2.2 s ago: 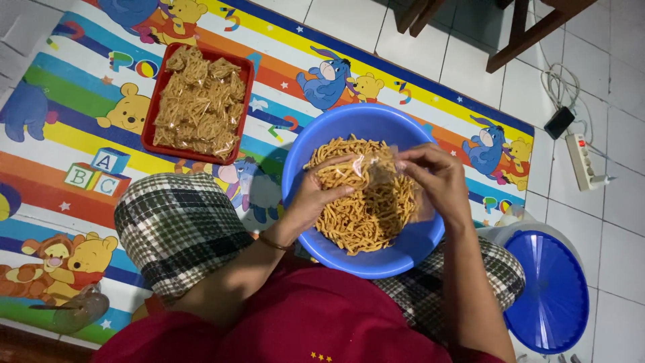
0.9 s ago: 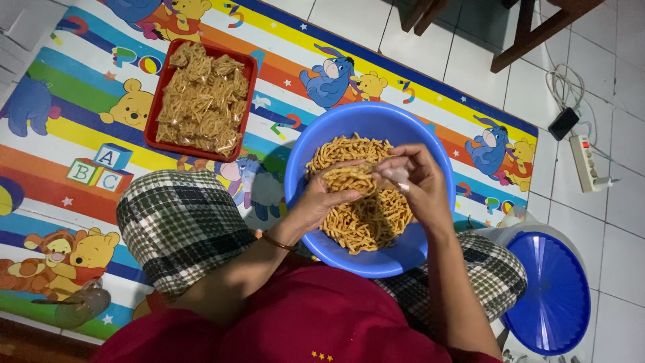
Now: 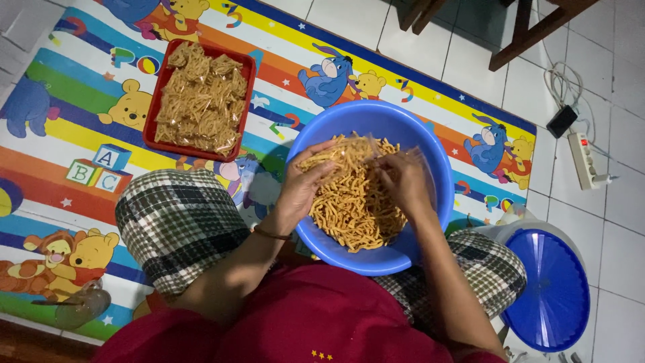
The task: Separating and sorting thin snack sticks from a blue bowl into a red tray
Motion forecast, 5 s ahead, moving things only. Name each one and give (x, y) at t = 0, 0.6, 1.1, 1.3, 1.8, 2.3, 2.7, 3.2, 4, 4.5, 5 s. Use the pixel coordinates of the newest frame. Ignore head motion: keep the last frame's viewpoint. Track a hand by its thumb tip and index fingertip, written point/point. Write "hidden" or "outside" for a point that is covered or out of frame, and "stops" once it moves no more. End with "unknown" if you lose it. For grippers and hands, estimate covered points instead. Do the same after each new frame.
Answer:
clear plastic bag filled with snack sticks: (338, 157) (333, 160) (337, 156) (348, 165) (353, 178) (353, 178) (355, 186) (358, 194) (351, 184) (321, 153) (326, 161)
curved snack stick: hidden hidden hidden (406, 137) (369, 167) hidden hidden hidden hidden hidden hidden
left hand: (336, 159)/(333, 141) (300, 146)/(331, 139) (328, 163)/(327, 141) (351, 191)/(345, 143) (355, 199)/(357, 157) (353, 192)/(357, 157) (364, 193)/(366, 163) (366, 213)/(368, 193) (356, 192)/(352, 180) (321, 145)/(327, 137) (329, 160)/(330, 155)
right hand: (378, 170)/(378, 166) (357, 162)/(362, 151) (387, 156)/(384, 152) (415, 141)/(418, 135) (370, 176)/(372, 166) (403, 171)/(389, 164) (374, 179)/(379, 174) (377, 192)/(384, 189) (393, 170)/(393, 172) (383, 168)/(381, 164) (361, 157)/(362, 153)

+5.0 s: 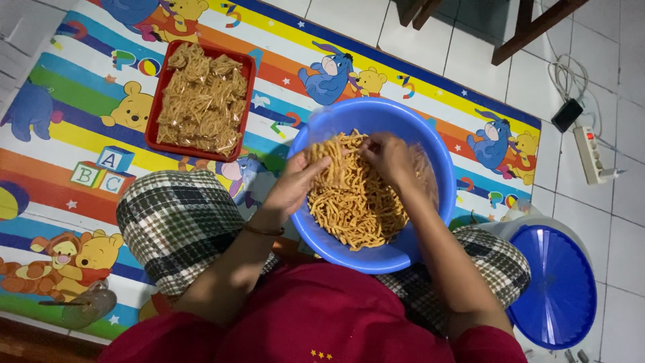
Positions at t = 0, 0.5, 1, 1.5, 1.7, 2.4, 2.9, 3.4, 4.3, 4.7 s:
clear plastic bag filled with snack sticks: (326, 158) (333, 165) (345, 182) (346, 184) (347, 186) (342, 183) (343, 168) (346, 175) (352, 193) (352, 196)
left hand: (330, 156)/(331, 152) (344, 180)/(342, 162) (356, 196)/(353, 180) (357, 196)/(357, 179) (352, 197)/(352, 178) (347, 183)/(350, 169) (337, 168)/(343, 160) (351, 188)/(350, 169) (360, 201)/(359, 182) (362, 201)/(362, 189)
right hand: (363, 153)/(364, 150) (410, 112)/(410, 120) (367, 157)/(375, 154) (369, 161)/(374, 158) (369, 160)/(375, 166) (363, 164)/(363, 168) (392, 155)/(391, 147) (388, 162)/(389, 157) (368, 166)/(374, 163) (366, 167)/(365, 178)

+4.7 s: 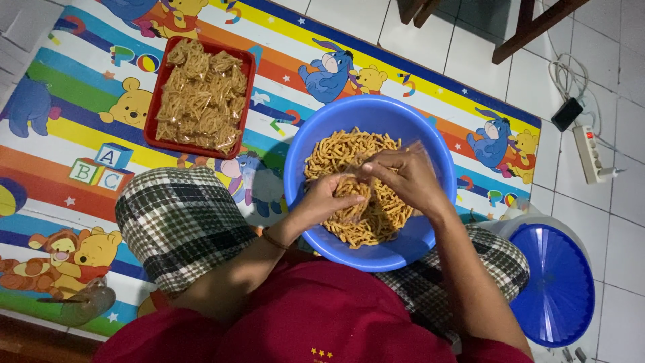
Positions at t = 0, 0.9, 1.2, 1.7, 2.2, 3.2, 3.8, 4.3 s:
clear plastic bag filled with snack sticks: (352, 196) (346, 253) (345, 254) (347, 254) (345, 247) (352, 256) (357, 260) (355, 271)
left hand: (361, 201)/(362, 189) (357, 246)/(352, 247) (359, 237)/(361, 237) (355, 235)/(361, 232) (354, 219)/(364, 207) (363, 235)/(380, 224) (367, 242)/(361, 240) (362, 247)/(364, 251)
right hand: (366, 167)/(364, 178) (362, 244)/(367, 245) (360, 240)/(357, 243) (362, 242)/(360, 237) (364, 214)/(367, 211) (486, 211)/(489, 209) (398, 247)/(402, 225) (368, 249)/(366, 241)

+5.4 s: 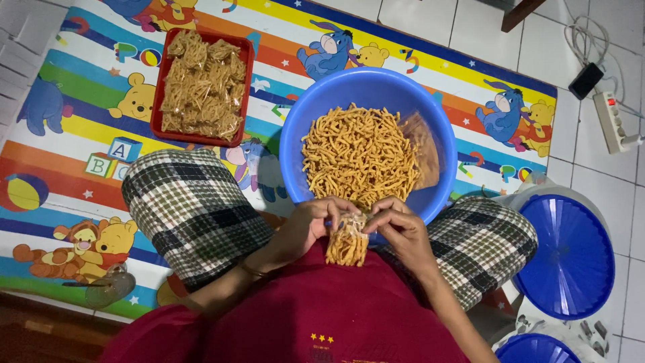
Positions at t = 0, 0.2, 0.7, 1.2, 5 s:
clear plastic bag filled with snack sticks: (348, 242) (347, 238) (341, 213) (274, 111) hidden
left hand: (331, 210)/(336, 229) (343, 230)/(332, 229) (334, 198)/(338, 189) (270, 131)/(258, 114) (172, 139)/(171, 127)
right hand: (373, 221)/(366, 228) (376, 225)/(370, 230) (340, 224)/(329, 192) (348, 173)/(368, 129) (441, 142)/(441, 128)

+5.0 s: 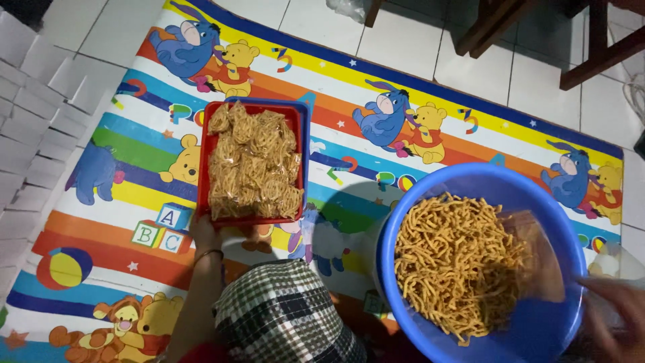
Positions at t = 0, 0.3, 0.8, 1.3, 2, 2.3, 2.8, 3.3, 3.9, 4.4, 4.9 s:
red tray of snack packets: (252, 163) (213, 169) (162, 184) (155, 176) (158, 164) (172, 168) (269, 184) stops
blue rectangular tray: (299, 151) (299, 151) (259, 150) (289, 182) (296, 175) (297, 173) (300, 167) stops
small clear plastic bag: hidden hidden hidden hidden hidden hidden hidden hidden (559, 210) (563, 235) (523, 277)
left hand: (206, 214)/(205, 200) (179, 224)/(172, 213) (145, 252)/(141, 248) (139, 232)/(134, 228) (158, 209)/(157, 207) (209, 217)/(189, 220) (197, 229)/(182, 234) (181, 206)/(174, 180) (518, 281)/(529, 273) (547, 270)/(500, 206) (510, 272)/(520, 217)
right hand: (558, 289)/(556, 271) (318, 243)/(313, 232) (290, 226)/(289, 206) (305, 243)/(313, 232) (313, 237)/(311, 230) (308, 234)/(308, 229) (270, 239)/(254, 223) (555, 208)/(551, 196) (573, 203)/(582, 198) (574, 237)/(579, 233) (528, 255)/(524, 254)

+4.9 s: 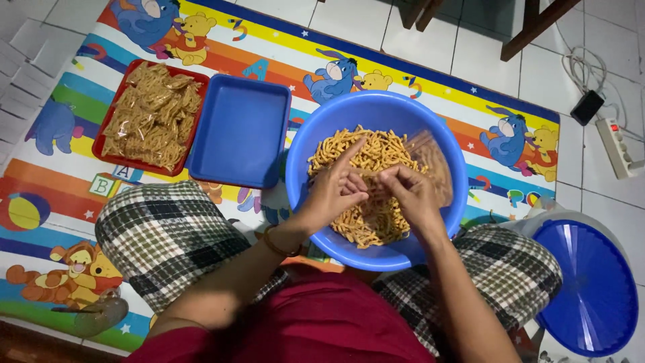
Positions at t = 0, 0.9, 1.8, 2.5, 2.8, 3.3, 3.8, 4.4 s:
small clear plastic bag: (375, 197) (365, 212) (370, 196) (345, 164) (352, 171) (357, 186) (363, 192) (360, 196)
left hand: (365, 192)/(364, 139) (367, 200)/(372, 200) (355, 188)/(354, 186) (335, 155)/(338, 154) (345, 157)/(345, 165) (351, 173)/(360, 173) (359, 178)/(371, 175) (355, 184)/(370, 177)
right hand: (382, 178)/(380, 179) (383, 184)/(383, 185) (381, 171)/(382, 170) (363, 190)/(360, 174) (389, 176)/(386, 165) (402, 176)/(406, 163) (377, 242)/(378, 215) (377, 240)/(371, 211)

